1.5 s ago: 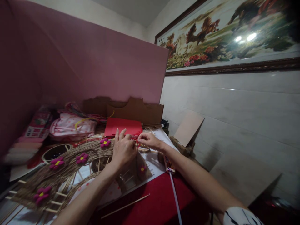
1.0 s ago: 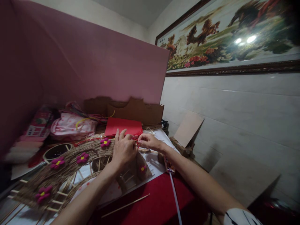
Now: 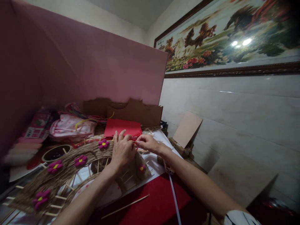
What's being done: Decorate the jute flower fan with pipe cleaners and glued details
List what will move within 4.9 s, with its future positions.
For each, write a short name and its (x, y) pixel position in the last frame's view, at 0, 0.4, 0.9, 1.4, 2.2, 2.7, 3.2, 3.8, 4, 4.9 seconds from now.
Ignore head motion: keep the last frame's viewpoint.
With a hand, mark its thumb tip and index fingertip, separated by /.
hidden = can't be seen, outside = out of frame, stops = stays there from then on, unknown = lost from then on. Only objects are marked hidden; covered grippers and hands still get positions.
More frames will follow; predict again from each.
left hand: (135, 145)/(135, 147) (135, 144)/(136, 147) (135, 144)/(135, 147) (135, 144)/(136, 146) (134, 146)/(136, 147) (134, 146)/(135, 148) (134, 145)/(135, 147) (135, 144)/(134, 147) (127, 132)/(126, 135) (67, 160)/(69, 153)
right hand: (136, 142)/(137, 144) (135, 143)/(137, 145) (137, 143)/(136, 146) (135, 144)/(135, 144) (136, 147)/(135, 146) (139, 147)/(134, 143) (135, 147)/(137, 148) (172, 130)/(169, 133) (177, 128)/(174, 131) (138, 140)/(142, 142)

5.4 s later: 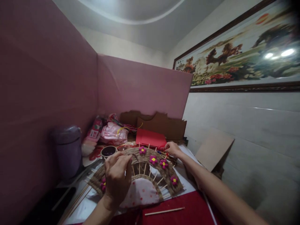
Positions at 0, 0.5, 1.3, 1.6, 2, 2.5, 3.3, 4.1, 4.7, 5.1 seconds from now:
yellow pipe cleaner: (118, 131) (118, 131) (127, 119) (130, 114) (132, 138) (137, 138) (152, 137) outside outside (147, 213)
left hand: (130, 162)/(133, 157) (137, 167)/(139, 171) (133, 169)/(139, 163) (133, 167)/(138, 162) (134, 169)/(139, 165) (132, 169)/(138, 166) (128, 163)/(132, 159) (157, 188)/(163, 188) (152, 189)/(154, 196) (145, 172)/(145, 178)
right hand: (165, 150)/(165, 149) (151, 131)/(149, 132) (127, 119)/(124, 118) (127, 116)/(127, 116) (130, 128)/(130, 128) unknown

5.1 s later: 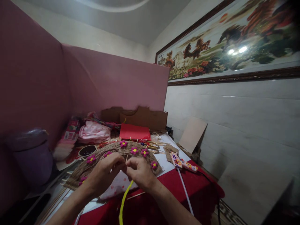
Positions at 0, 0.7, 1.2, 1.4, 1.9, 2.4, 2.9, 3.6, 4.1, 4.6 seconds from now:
yellow pipe cleaner: (124, 199) (131, 208) (126, 211) (124, 212) (125, 210) (124, 208) (124, 208) (116, 208) (111, 207) (113, 202)
left hand: (123, 164)/(123, 169) (126, 181)/(125, 186) (126, 182)/(124, 186) (127, 182)/(124, 187) (123, 184)/(123, 187) (128, 179)/(128, 181) (128, 178)/(124, 186) (125, 172)/(121, 178) (125, 174)/(125, 177) (124, 169)/(122, 177)
right hand: (123, 167)/(125, 173) (126, 181)/(128, 185) (128, 179)/(131, 184) (128, 180)/(130, 186) (128, 182)/(129, 188) (129, 179)/(130, 184) (129, 180)/(129, 186) (125, 182)/(119, 177) (128, 178)/(125, 179) (126, 178)/(122, 176)

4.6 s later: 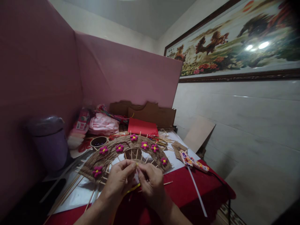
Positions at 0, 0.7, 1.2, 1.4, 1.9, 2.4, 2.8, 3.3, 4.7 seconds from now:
yellow pipe cleaner: (127, 193) (127, 196) (127, 194) (129, 192) (129, 195) (130, 190) (130, 190) (130, 195) (171, 158)
left hand: (138, 162)/(135, 170) (136, 167)/(137, 170) (139, 164)/(136, 171) (139, 164)/(137, 168) (140, 166)/(140, 165) (141, 165)/(138, 168) (139, 165)/(136, 171) (140, 164)/(136, 170) (143, 167)/(144, 168)
right hand: (139, 171)/(135, 168) (142, 171)/(135, 169) (142, 170)/(138, 170) (141, 172)/(136, 170) (143, 171)/(138, 168) (140, 173)/(135, 169) (141, 171)/(135, 167) (142, 169)/(138, 168) (146, 169)/(149, 183)

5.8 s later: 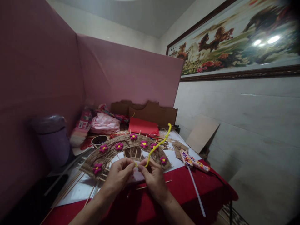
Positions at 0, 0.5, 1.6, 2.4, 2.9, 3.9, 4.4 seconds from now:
yellow pipe cleaner: (157, 146) (148, 139) (143, 140) (139, 146) (138, 142) (137, 133) (141, 141)
left hand: (137, 162)/(135, 168) (142, 170)/(139, 176) (140, 169)/(137, 176) (138, 169)/(141, 169) (139, 167)/(137, 170) (138, 164)/(138, 167) (140, 163)/(139, 167)

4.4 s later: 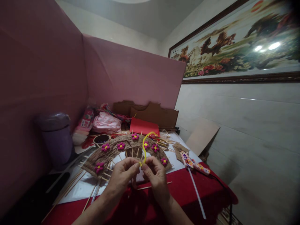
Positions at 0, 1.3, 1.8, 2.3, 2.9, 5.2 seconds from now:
yellow pipe cleaner: (144, 141) (154, 145) (159, 139) (164, 141) (176, 195) (144, 137)
left hand: (142, 163)/(141, 167) (145, 168)/(144, 173) (144, 167)/(142, 174) (144, 166)/(142, 172) (139, 167)/(141, 165) (116, 142)/(114, 139)
right hand: (143, 164)/(144, 167) (145, 160)/(146, 163) (144, 161)/(145, 165) (145, 161)/(146, 164) (147, 171)/(147, 172) (165, 142)/(161, 136)

